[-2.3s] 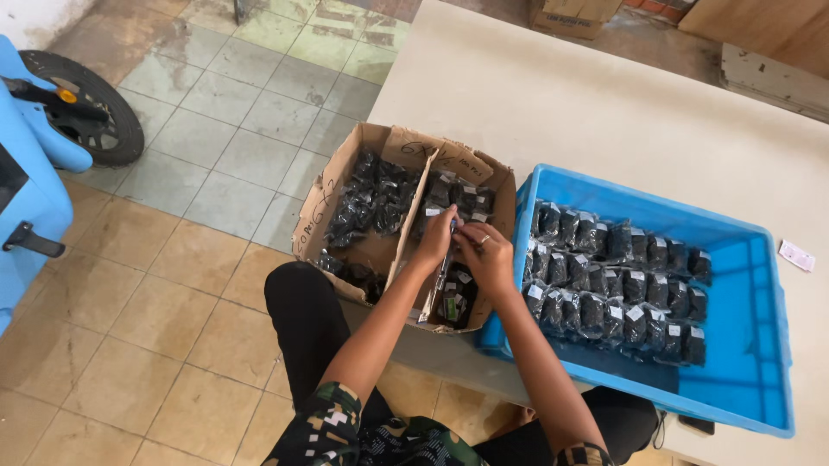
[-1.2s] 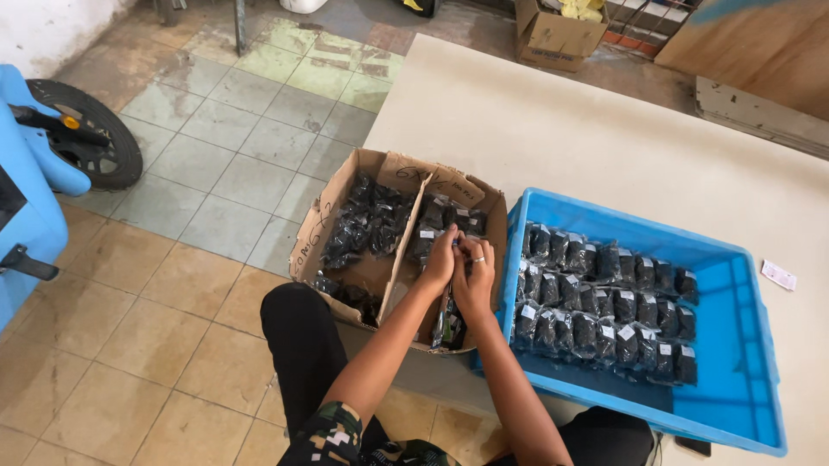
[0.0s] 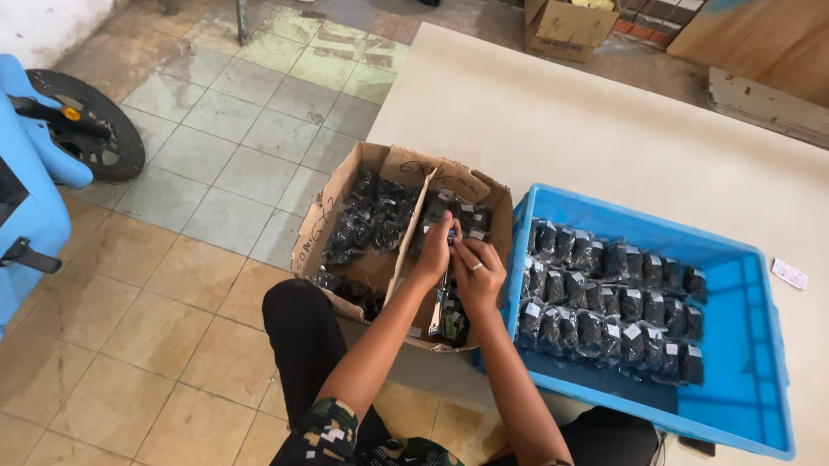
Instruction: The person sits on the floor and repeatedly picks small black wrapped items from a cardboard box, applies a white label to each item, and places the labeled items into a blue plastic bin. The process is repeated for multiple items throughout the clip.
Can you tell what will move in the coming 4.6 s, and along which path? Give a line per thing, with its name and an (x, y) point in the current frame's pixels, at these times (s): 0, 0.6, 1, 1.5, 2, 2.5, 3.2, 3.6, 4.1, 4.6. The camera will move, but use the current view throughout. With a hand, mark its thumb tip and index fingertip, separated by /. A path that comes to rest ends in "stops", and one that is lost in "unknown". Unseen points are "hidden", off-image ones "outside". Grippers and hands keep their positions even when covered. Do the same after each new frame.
blue and silver stapler: (446, 274) (450, 277) (450, 278) (453, 278) (446, 277) (437, 283) (443, 291) (442, 294) (441, 294) (449, 281)
left hand: (452, 215)/(461, 248) (456, 221)/(467, 250) (456, 221)/(466, 251) (456, 221)/(465, 252) (441, 214)/(460, 248) (459, 224)/(476, 248) (465, 244)/(469, 268) (456, 248)/(462, 267) (457, 252)/(466, 266) (470, 245)/(475, 248)
right hand: (452, 254)/(454, 250) (460, 256)/(459, 254) (458, 253)/(462, 252) (458, 246)/(462, 250) (451, 255)/(455, 251) (461, 256)/(461, 254) (463, 259)/(470, 258) (471, 265)/(474, 263) (462, 268)/(463, 267) (473, 246)/(475, 245)

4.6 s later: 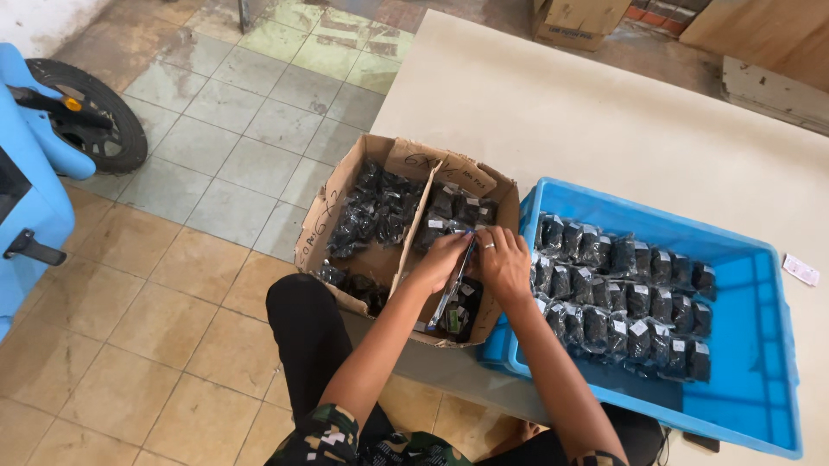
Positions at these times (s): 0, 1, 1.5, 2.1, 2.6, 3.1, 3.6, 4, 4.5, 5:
blue and silver stapler: (455, 277) (469, 244) (478, 247) (477, 253) (478, 253) (478, 254) (480, 255) (472, 233) (468, 238) (475, 239)
left hand: (477, 240)/(482, 244) (466, 238)/(484, 228) (478, 251)/(498, 239) (482, 261)/(500, 250) (478, 264)/(499, 253) (477, 260)/(499, 250) (478, 264)/(497, 247) (473, 237)/(488, 221) (470, 243)/(485, 229) (475, 243)/(488, 229)
right hand: (480, 243)/(482, 241) (495, 250)/(493, 245) (482, 257)/(484, 248) (483, 261)/(481, 257) (482, 260)/(479, 258) (483, 264)/(475, 258) (492, 271)/(479, 263) (478, 254)/(475, 229) (470, 251)/(470, 238) (480, 251)/(479, 238)

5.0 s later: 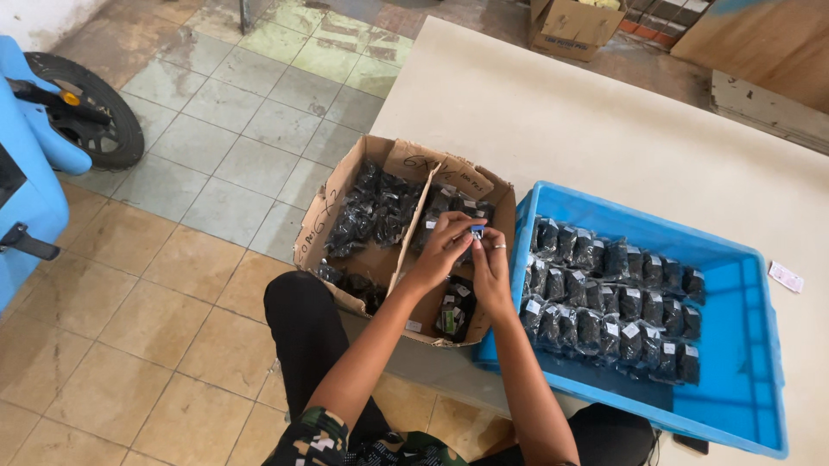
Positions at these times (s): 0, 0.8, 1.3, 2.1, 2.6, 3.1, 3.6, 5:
blue and silver stapler: (475, 238) (482, 245) (515, 267) (503, 243) (483, 254) (484, 255) (482, 259) (487, 244)
left hand: (476, 242)/(488, 228) (478, 255)/(489, 235) (500, 283)/(505, 252) (485, 276)/(486, 263) (468, 283)/(455, 241) (482, 277)/(457, 234) (487, 284)/(490, 243) (480, 264)/(472, 235)
right hand: (480, 250)/(479, 237) (484, 258)/(478, 241) (506, 286)/(513, 261) (520, 244)/(523, 228) (512, 246)/(529, 240) (472, 258)/(468, 251) (536, 243)/(484, 248) (528, 245)/(485, 236)

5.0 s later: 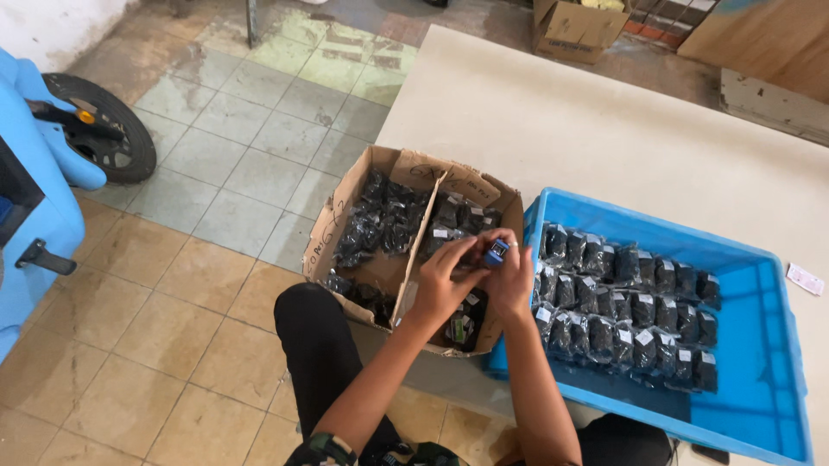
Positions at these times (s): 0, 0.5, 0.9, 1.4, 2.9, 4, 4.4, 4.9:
blue and silver stapler: (494, 254) (484, 259) (461, 263) (458, 259) (463, 282) (464, 257) (486, 265) (487, 273)
left hand: (487, 275)/(479, 245) (491, 277)/(488, 262) (466, 279)/(464, 266) (460, 276)/(460, 266) (410, 236)/(428, 263) (474, 273)/(477, 262) (478, 283)/(498, 294) (476, 288)/(488, 265)
right hand: (535, 255)/(492, 246) (502, 256)/(486, 242) (477, 253)/(463, 246) (472, 251)/(460, 249) (505, 228)/(497, 258) (469, 266)/(482, 236) (494, 279)/(504, 250) (501, 283)/(505, 259)

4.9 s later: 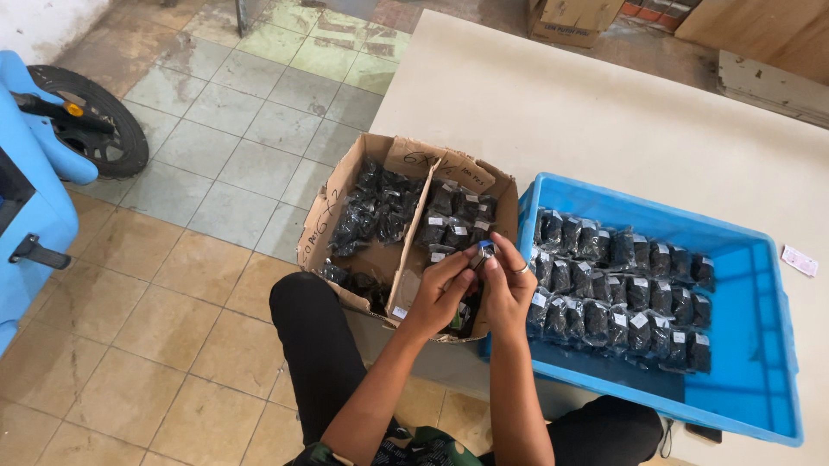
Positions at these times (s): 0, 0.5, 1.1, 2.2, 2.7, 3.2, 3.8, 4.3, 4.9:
blue and silver stapler: (479, 259) (487, 260) (464, 238) (465, 266) (460, 278) (458, 264) (454, 263) (457, 261) (444, 265)
left hand: (468, 274)/(480, 250) (475, 272)/(486, 246) (457, 254)/(466, 240) (471, 266)/(471, 254) (465, 258)/(469, 248) (466, 266)/(467, 254) (466, 256)/(467, 247) (467, 264)/(467, 255) (460, 230)/(471, 252)
right hand: (494, 269)/(498, 245) (501, 270)/(500, 245) (477, 251)/(476, 223) (484, 247)/(484, 230) (483, 249)/(481, 230) (479, 252)/(479, 233) (469, 237)/(471, 224) (469, 232)/(471, 217) (460, 236)/(460, 219)

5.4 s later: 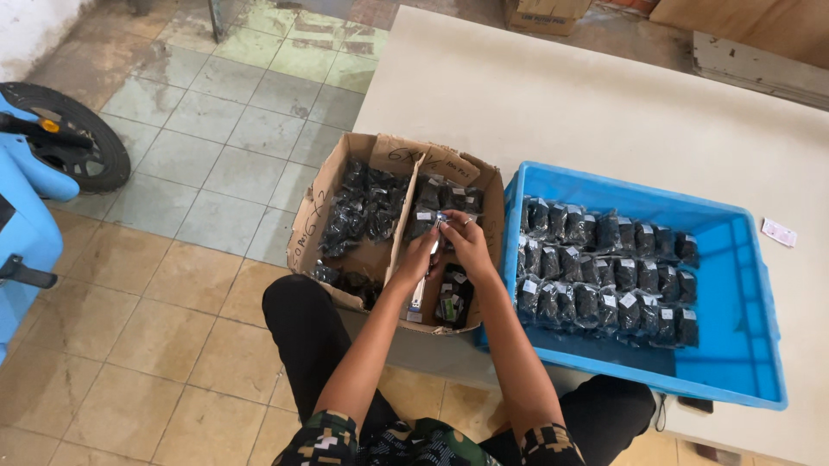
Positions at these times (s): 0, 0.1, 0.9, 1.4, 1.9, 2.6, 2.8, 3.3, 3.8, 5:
blue and silver stapler: (429, 259) (428, 258) (434, 250) (436, 241) (447, 234) (437, 232) (435, 227) (433, 220) hidden hidden
left hand: (439, 227)/(450, 250) (439, 222)/(452, 248) (436, 224)/(453, 240) (439, 220)/(457, 229) (449, 230)/(465, 242) (440, 228)/(452, 242) (441, 226)/(452, 236) (437, 216)/(450, 222) (434, 211)/(451, 221) (426, 216)/(442, 221)
right hand: (442, 231)/(440, 215) (439, 231)/(440, 216) (444, 226)/(444, 208) (448, 227)/(460, 196) (439, 238)/(455, 222) (429, 233)/(438, 233) (436, 229)/(434, 231) (425, 223)/(402, 213) (425, 206)/(404, 194) (438, 213)/(418, 198)

